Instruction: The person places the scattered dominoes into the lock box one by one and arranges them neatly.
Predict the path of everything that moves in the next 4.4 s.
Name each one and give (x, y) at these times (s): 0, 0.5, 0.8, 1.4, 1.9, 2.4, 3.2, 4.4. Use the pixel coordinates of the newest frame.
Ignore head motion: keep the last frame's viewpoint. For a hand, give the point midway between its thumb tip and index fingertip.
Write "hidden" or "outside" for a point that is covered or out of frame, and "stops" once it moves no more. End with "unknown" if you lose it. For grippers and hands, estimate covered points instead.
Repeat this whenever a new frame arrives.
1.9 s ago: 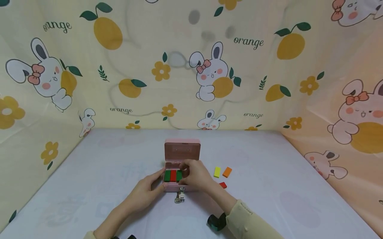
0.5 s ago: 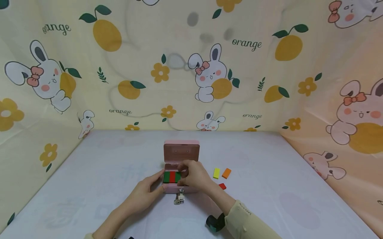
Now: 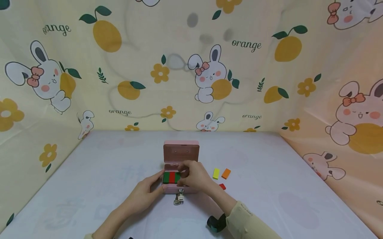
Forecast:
right hand: (181, 176) (208, 171) (225, 170) (233, 169) (232, 170) (230, 173) (228, 174) (228, 176)

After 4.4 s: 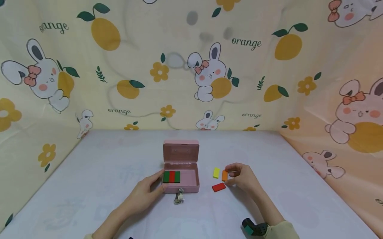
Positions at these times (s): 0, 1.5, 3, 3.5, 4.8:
orange domino: (224, 175) (227, 174) (220, 173) (213, 173) (199, 172)
right hand: (228, 175) (230, 172) (223, 171) (216, 171) (202, 171)

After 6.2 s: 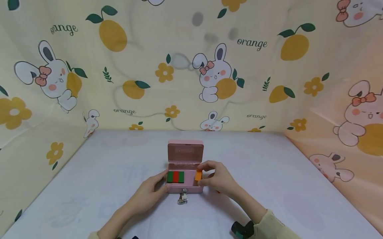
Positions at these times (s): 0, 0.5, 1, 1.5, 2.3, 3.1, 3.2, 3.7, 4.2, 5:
orange domino: (198, 175) (196, 176) (191, 176) (188, 177) stops
right hand: (200, 175) (198, 176) (193, 175) (190, 176) (190, 177) (189, 177) (189, 177) (190, 177) (191, 176) (218, 164)

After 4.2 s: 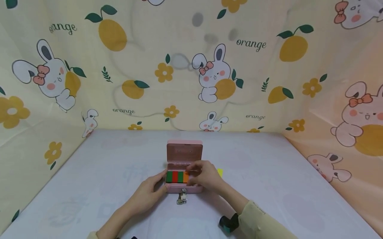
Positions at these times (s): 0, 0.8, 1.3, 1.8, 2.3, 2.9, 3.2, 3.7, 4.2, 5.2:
right hand: (190, 176) (217, 164) (225, 166) (225, 169) (224, 171) (223, 174) (223, 174) (223, 174) (223, 174) (222, 170)

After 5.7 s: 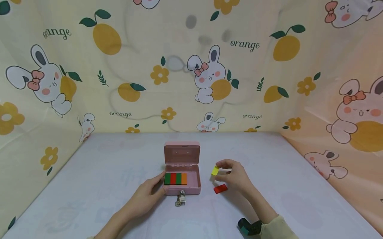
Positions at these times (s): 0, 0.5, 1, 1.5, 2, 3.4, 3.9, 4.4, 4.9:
yellow domino: (215, 171) (213, 171) (212, 171) (211, 170) (210, 170) (206, 172) (197, 174) (192, 176) (189, 177)
right hand: (218, 170) (217, 170) (216, 170) (215, 170) (213, 170) (209, 171) (200, 174) (194, 175) (191, 176)

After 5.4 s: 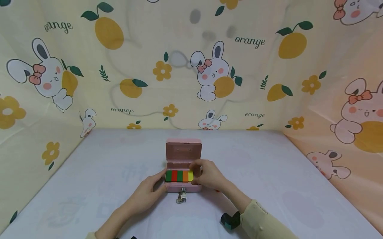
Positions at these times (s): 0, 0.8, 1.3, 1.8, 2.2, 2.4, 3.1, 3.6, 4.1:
right hand: (193, 176) (193, 176) (199, 174) (219, 173) (226, 179) (225, 182) (224, 187) (223, 191) (222, 192)

